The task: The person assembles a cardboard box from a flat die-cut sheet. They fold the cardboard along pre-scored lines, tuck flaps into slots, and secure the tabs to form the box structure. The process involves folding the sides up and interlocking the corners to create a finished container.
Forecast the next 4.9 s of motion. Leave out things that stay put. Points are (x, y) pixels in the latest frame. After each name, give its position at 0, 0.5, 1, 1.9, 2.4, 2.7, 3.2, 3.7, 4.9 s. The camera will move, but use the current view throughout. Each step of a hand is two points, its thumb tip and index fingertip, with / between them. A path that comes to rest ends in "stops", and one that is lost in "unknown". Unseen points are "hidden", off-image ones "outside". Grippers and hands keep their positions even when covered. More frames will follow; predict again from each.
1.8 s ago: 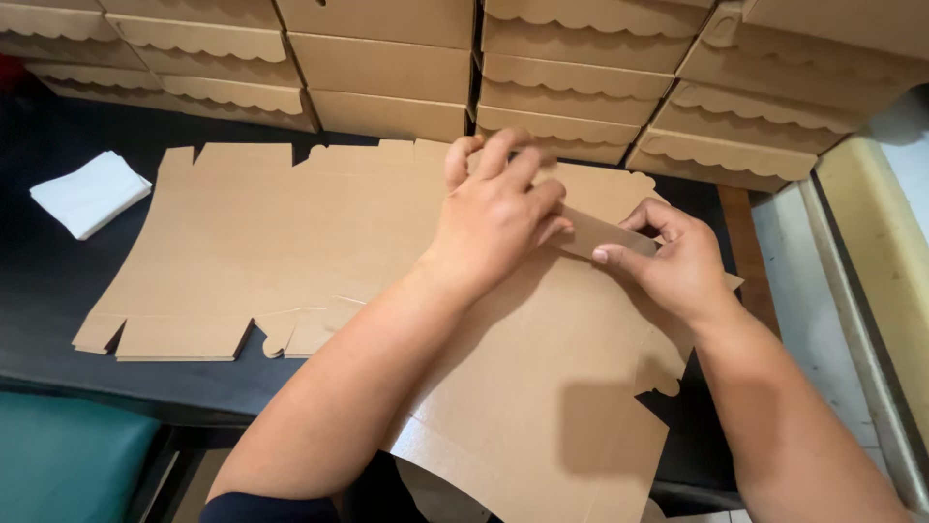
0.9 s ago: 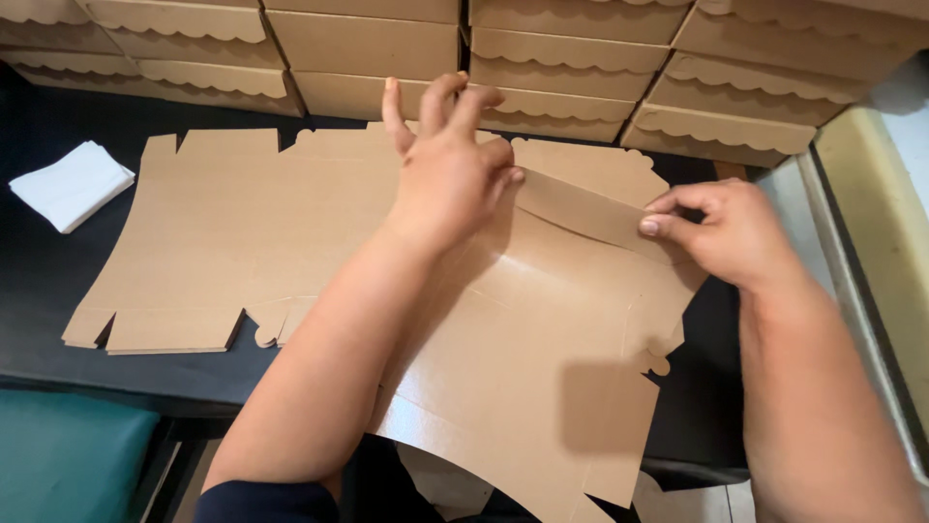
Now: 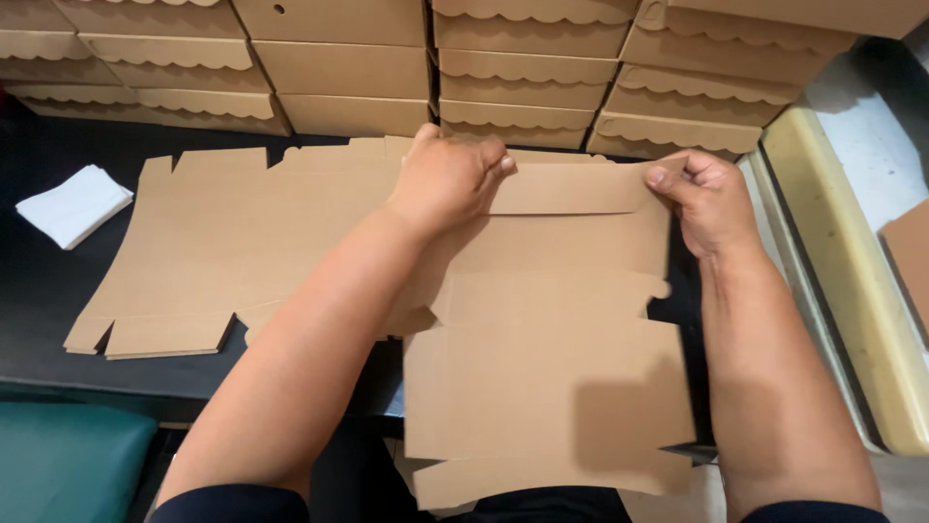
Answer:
brown die-cut cardboard box sheet: (544, 323) (535, 302) (531, 282) (547, 261) (516, 290) (508, 291) (508, 298) (534, 342) (512, 319)
left hand: (511, 163)/(494, 171) (463, 210)/(442, 138) (431, 161)/(395, 122) (456, 222)/(469, 202) (451, 223)/(465, 206) (448, 212)/(462, 204) (451, 201)/(476, 198) (483, 270)/(503, 249) (459, 213)/(446, 224)
right hand: (652, 171)/(655, 169) (648, 171)/(651, 165) (620, 210)/(607, 180) (700, 165)/(674, 125) (645, 276)/(585, 236) (565, 309)/(543, 296) (559, 296)/(559, 278) (540, 278)/(545, 288) (550, 281)/(549, 296)

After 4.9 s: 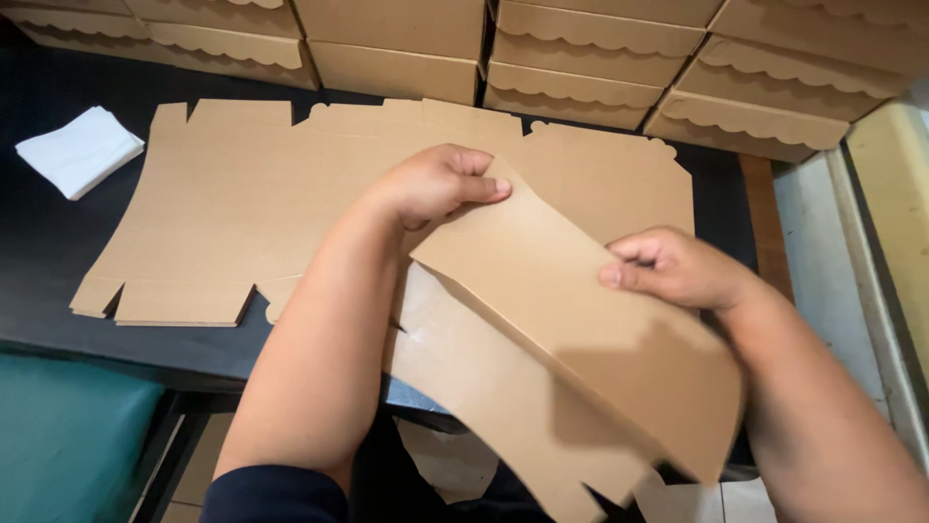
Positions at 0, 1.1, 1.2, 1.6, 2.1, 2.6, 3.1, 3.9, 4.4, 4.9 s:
brown die-cut cardboard box sheet: (559, 312) (540, 252) (542, 257) (600, 177) (607, 187) (602, 225) (615, 283) (557, 382) (561, 383) (553, 376)
left hand: (511, 188)/(494, 199) (446, 139)/(446, 147) (445, 141)/(447, 143) (447, 119)/(477, 131) (485, 165)/(489, 115) (481, 155)/(495, 147) (499, 202)/(525, 187) (543, 258)/(551, 252) (540, 268)/(555, 260) (526, 240)/(524, 237)
right hand: (606, 275)/(600, 290) (725, 283)/(701, 174) (707, 285)/(667, 193) (756, 149)/(738, 138) (699, 201)/(700, 155) (786, 186)/(754, 153) (752, 218)/(729, 205) (596, 342)/(561, 316) (574, 293)/(589, 306) (592, 307)/(615, 318)

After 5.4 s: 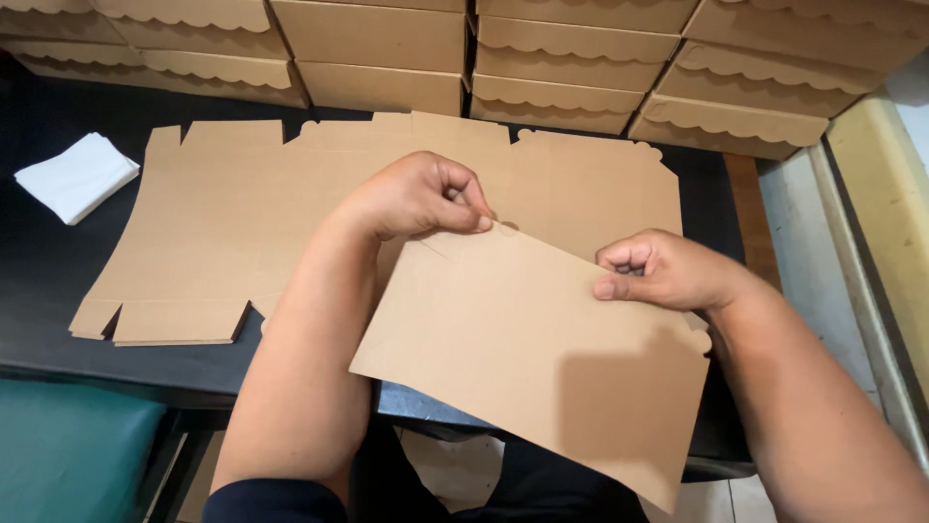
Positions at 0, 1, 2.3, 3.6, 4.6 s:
brown die-cut cardboard box sheet: (534, 349) (543, 318) (572, 252) (571, 128) (536, 342)
left hand: (484, 225)/(481, 220) (495, 223)/(489, 215) (464, 155)/(472, 150) (437, 117)/(455, 98) (513, 229)/(527, 194)
right hand: (601, 292)/(624, 304) (625, 239)/(625, 247) (703, 183)/(679, 183) (909, 181)/(740, 111) (625, 254)/(615, 215)

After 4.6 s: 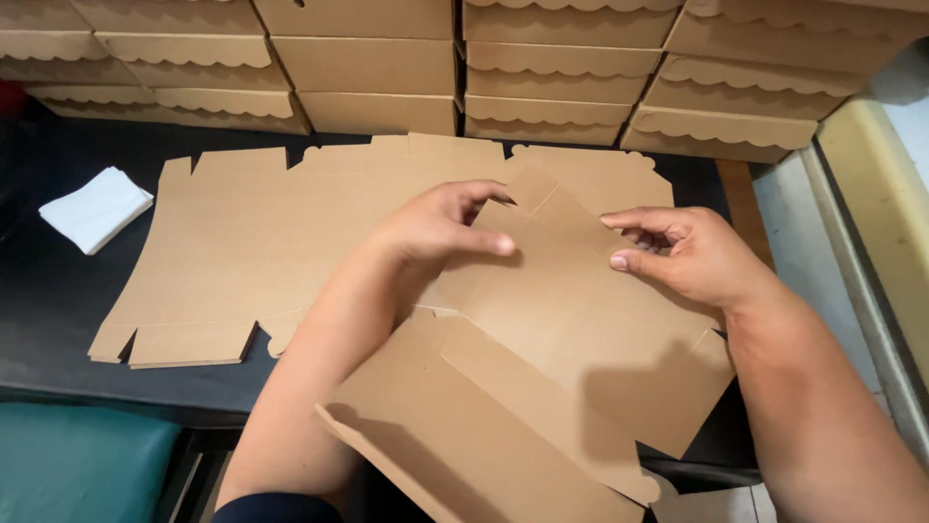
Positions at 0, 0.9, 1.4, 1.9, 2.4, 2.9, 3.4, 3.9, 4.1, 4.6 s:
brown die-cut cardboard box sheet: (530, 356) (532, 332) (535, 346) (544, 352) (544, 345) (555, 348) (567, 349) (551, 344) (550, 337) (553, 348)
left hand: (501, 247)/(514, 211) (499, 214)/(481, 123) (488, 184)/(497, 192) (536, 225)/(519, 218) (547, 217)/(522, 209) (538, 209)/(517, 205) (526, 207)/(511, 211) (507, 194)/(489, 197) (499, 185)/(486, 192) (515, 204)/(497, 167)
right hand: (614, 265)/(602, 228) (658, 224)/(652, 187) (659, 240)/(640, 219) (655, 253)/(639, 227) (634, 212)/(629, 182) (590, 221)/(594, 212) (600, 226)/(610, 224) (639, 229)/(644, 227) (655, 223)/(659, 222) (618, 276)/(605, 209)

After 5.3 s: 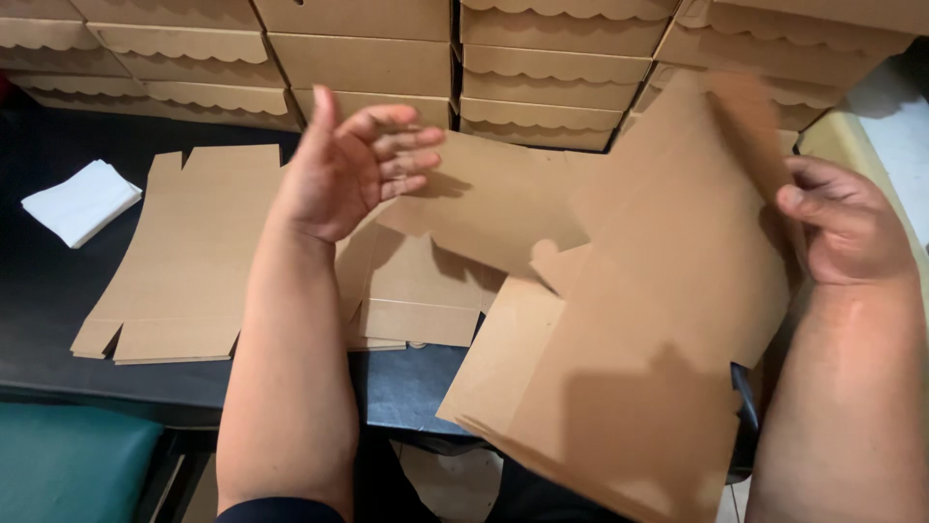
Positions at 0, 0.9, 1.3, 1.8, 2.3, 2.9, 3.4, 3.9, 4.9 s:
brown die-cut cardboard box sheet: (631, 298) (535, 221) (552, 264) (546, 282) (535, 290) (528, 328) (539, 327) (536, 324) (588, 328)
left hand: (311, 87)/(412, 120) (426, 187)/(426, 112) (413, 146)/(381, 119) (401, 176)/(409, 127) (401, 167)/(410, 124) (414, 186)/(437, 153) (406, 177)/(431, 155) (408, 166)/(417, 162) (450, 215)/(472, 176)
right hand: (782, 194)/(765, 166) (651, 196)/(653, 165) (685, 189)/(686, 152) (685, 190)/(683, 154) (682, 182)/(664, 186) (603, 271)/(594, 198) (584, 265)/(575, 204) (574, 281)/(560, 243) (563, 264)/(566, 225)

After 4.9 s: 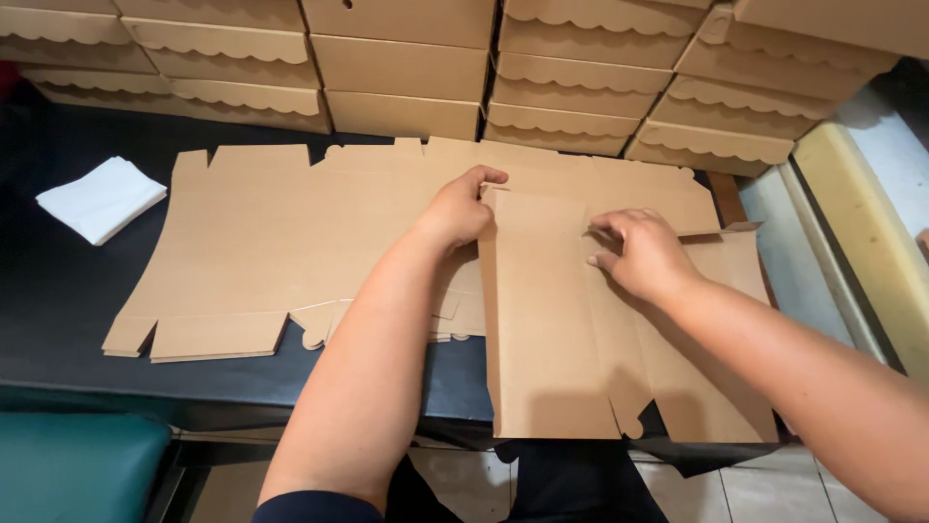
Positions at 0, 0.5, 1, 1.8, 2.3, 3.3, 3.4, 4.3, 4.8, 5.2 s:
brown die-cut cardboard box sheet: (617, 320) (618, 321) (622, 330) (627, 349) (623, 342) (618, 329) (618, 328) (616, 348) (605, 345) (620, 271)
left hand: (482, 217)/(502, 180) (481, 220)/(502, 180) (502, 225)/(506, 180) (499, 250)/(507, 235) (490, 224)/(486, 208) (495, 214)/(503, 198) (492, 210)/(503, 199) (527, 213)/(520, 167) (523, 212)/(525, 173) (429, 122)/(509, 136)
right hand: (591, 261)/(593, 225) (613, 269)/(596, 247) (545, 263)/(550, 172) (551, 247)/(554, 227) (539, 284)/(537, 259) (523, 219)/(522, 211) (525, 220)/(517, 214) (583, 246)/(589, 238) (637, 255)/(626, 249) (695, 217)/(692, 217)

